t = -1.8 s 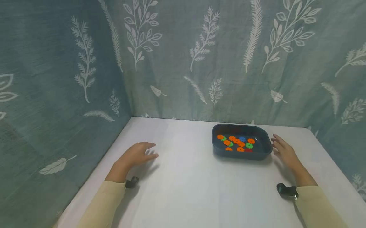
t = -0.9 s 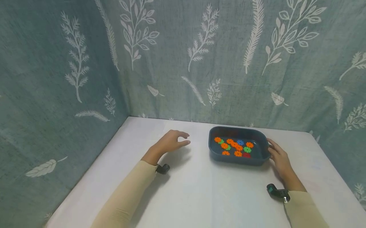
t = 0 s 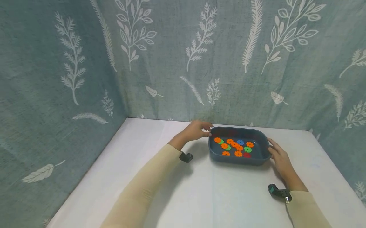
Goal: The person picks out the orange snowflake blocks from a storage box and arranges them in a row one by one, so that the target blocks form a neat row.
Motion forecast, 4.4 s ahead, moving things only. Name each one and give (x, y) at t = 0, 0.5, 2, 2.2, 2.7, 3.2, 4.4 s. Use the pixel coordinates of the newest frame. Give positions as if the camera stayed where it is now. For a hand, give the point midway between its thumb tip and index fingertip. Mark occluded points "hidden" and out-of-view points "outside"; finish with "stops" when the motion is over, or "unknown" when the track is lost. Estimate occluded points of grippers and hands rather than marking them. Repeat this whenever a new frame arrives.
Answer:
orange snowflake block: (217, 140) (217, 140) (221, 142) (222, 142) (227, 142) (232, 142) (236, 139)
left hand: (207, 131) (214, 136) (217, 142) (220, 143) (219, 144) (225, 146) (233, 139)

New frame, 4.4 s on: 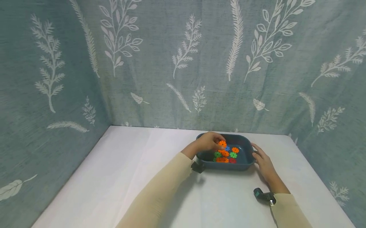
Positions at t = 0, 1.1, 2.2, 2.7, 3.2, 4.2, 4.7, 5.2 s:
orange snowflake block: (222, 144) (189, 140) (182, 148) stops
left hand: (220, 145) (186, 141) (179, 148) (178, 148) (181, 141) (213, 134) (216, 140) (215, 147)

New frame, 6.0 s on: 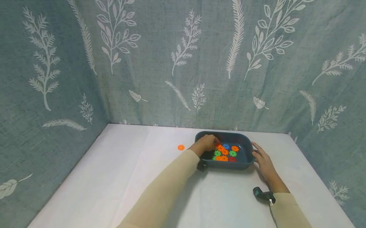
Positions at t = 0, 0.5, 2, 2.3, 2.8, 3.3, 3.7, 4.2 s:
orange snowflake block: (220, 147) (219, 145) (213, 140) (208, 140) (198, 141) (190, 142) (181, 142) (174, 144)
left hand: (213, 146) (214, 146) (209, 140) (205, 141) (195, 142) (187, 142) (178, 142) (170, 144)

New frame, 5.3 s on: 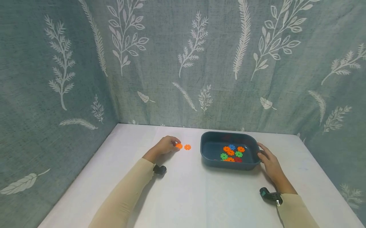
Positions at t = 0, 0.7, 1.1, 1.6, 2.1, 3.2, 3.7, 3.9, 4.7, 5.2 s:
left hand: (175, 146) (175, 146) (182, 141) (204, 136) (216, 141) (220, 145) (222, 145) (223, 146) (223, 149) (223, 150)

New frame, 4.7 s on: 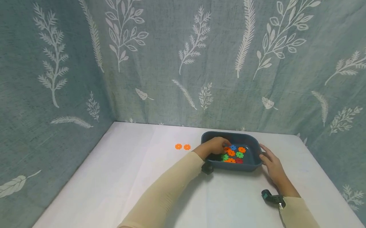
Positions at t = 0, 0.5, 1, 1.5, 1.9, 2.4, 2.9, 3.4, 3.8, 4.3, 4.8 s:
orange snowflake block: (228, 150) (228, 150) (227, 152) (228, 152) (227, 151) (228, 149) (232, 144) (228, 145) (226, 143) (223, 142) (218, 142)
left hand: (223, 149) (223, 151) (222, 151) (222, 151) (221, 150) (224, 149) (229, 145) (226, 145) (223, 144) (220, 143) (214, 143)

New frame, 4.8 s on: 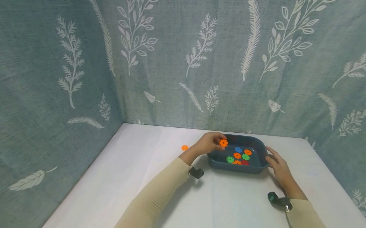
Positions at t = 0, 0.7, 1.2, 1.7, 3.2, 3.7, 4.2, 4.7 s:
orange snowflake block: (224, 143) (215, 143) (207, 143) (200, 143) (179, 145) (177, 146) stops
left hand: (220, 144) (213, 144) (204, 144) (197, 145) (176, 146) (174, 147) stops

